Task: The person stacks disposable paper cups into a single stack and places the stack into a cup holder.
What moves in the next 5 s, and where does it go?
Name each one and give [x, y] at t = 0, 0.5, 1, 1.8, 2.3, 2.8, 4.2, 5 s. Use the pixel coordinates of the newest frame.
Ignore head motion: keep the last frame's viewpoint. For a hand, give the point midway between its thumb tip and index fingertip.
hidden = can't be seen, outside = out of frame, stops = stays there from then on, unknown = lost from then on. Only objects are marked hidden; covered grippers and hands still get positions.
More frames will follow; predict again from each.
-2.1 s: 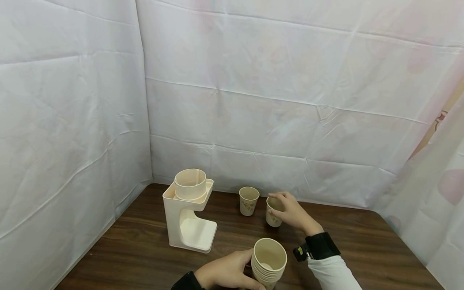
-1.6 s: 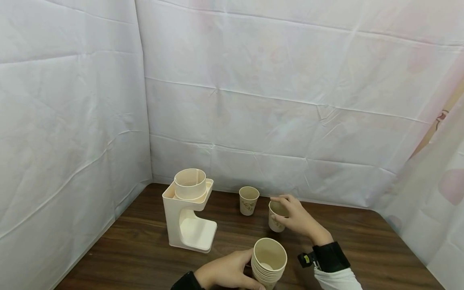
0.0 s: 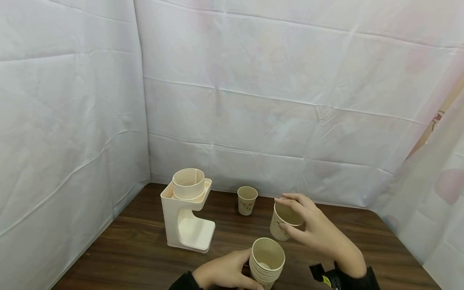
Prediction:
paper cup with printed pattern: [284, 220] [280, 227] [273, 240] [269, 253] [268, 256] [268, 256] hidden hidden
right hand: [278, 216] [274, 225] [265, 241] [259, 258] [257, 261] [257, 262] [266, 249] [278, 233]

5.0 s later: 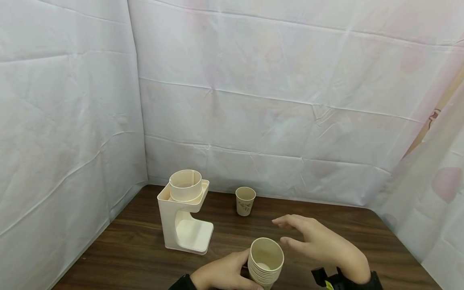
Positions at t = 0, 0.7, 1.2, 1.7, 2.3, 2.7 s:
right hand: [276, 234] [274, 224] [274, 219] [269, 218] [262, 209] [253, 200]

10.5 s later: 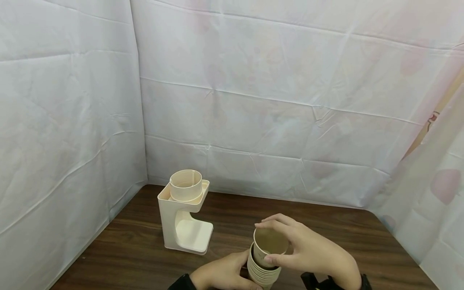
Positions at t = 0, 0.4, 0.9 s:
paper cup with printed pattern: [269, 245] [267, 250] [267, 254]
right hand: [260, 245] [256, 254] [257, 261]

